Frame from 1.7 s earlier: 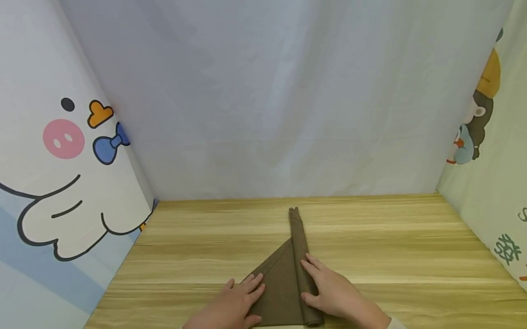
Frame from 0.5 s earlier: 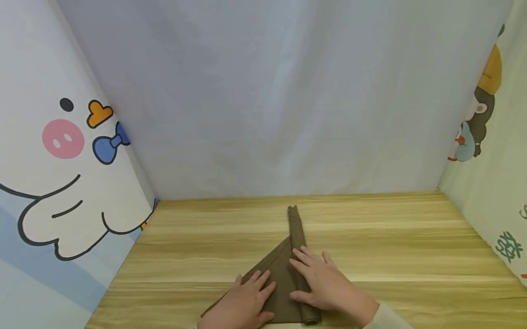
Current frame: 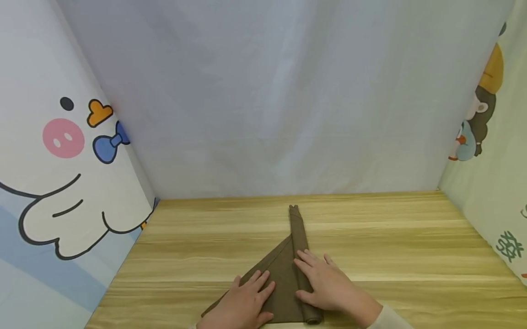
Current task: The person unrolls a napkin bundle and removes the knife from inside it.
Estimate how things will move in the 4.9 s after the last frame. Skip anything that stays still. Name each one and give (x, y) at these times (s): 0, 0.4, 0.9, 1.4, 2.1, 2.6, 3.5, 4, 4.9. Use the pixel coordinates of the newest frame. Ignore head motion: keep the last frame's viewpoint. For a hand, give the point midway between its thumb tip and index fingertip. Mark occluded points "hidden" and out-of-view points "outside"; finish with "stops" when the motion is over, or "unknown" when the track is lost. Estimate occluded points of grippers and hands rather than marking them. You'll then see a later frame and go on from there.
left hand: (272, 293) (272, 293) (270, 292) (264, 292) (261, 291) (265, 291) (266, 290) unknown
right hand: (290, 269) (295, 268) (298, 266) (303, 265) (303, 263) (292, 264) (304, 263) (314, 261) (319, 263)

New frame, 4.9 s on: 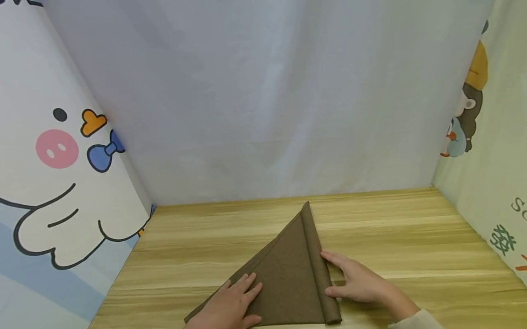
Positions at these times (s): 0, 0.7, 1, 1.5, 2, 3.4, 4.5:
left hand: (260, 294) (257, 292) (263, 290) (263, 290) (262, 291) (255, 288) (274, 290)
right hand: (315, 263) (297, 269) (298, 271) (305, 268) (308, 267) unknown

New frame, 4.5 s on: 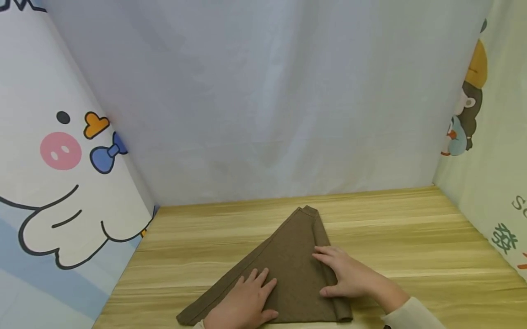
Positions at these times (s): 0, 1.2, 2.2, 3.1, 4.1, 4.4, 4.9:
right hand: (309, 266) (317, 261) (325, 259) (334, 258) (331, 258) (326, 259) (318, 263)

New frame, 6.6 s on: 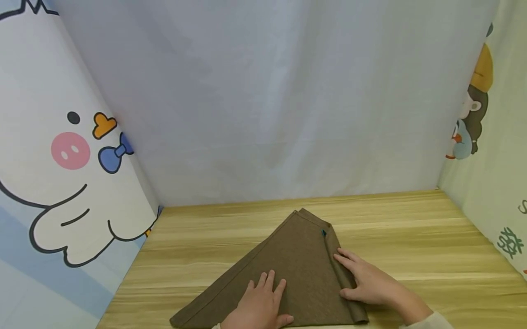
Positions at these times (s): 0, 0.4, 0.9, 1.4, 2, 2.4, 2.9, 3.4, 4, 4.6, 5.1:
iridescent blue knife: (324, 234) (327, 235) (331, 237) (333, 239) (333, 240) (333, 240) (333, 240) (332, 240) (335, 241) (339, 242) (340, 245)
right hand: (328, 265) (333, 264) (340, 263) (343, 263) (335, 262) (329, 264) (330, 265) (334, 264) (339, 261) (344, 260) (347, 260)

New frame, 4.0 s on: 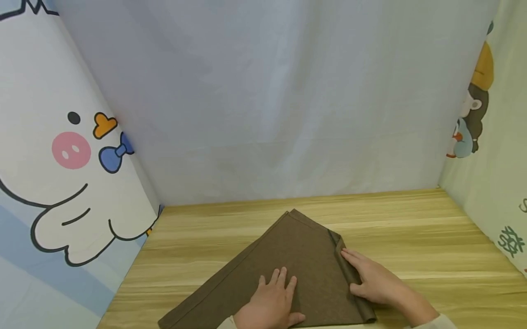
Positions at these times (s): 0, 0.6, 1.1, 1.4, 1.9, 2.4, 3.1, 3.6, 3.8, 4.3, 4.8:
iridescent blue knife: (335, 240) (338, 241) (340, 244) (340, 244) (340, 244) (340, 243) (345, 245) (353, 249) stops

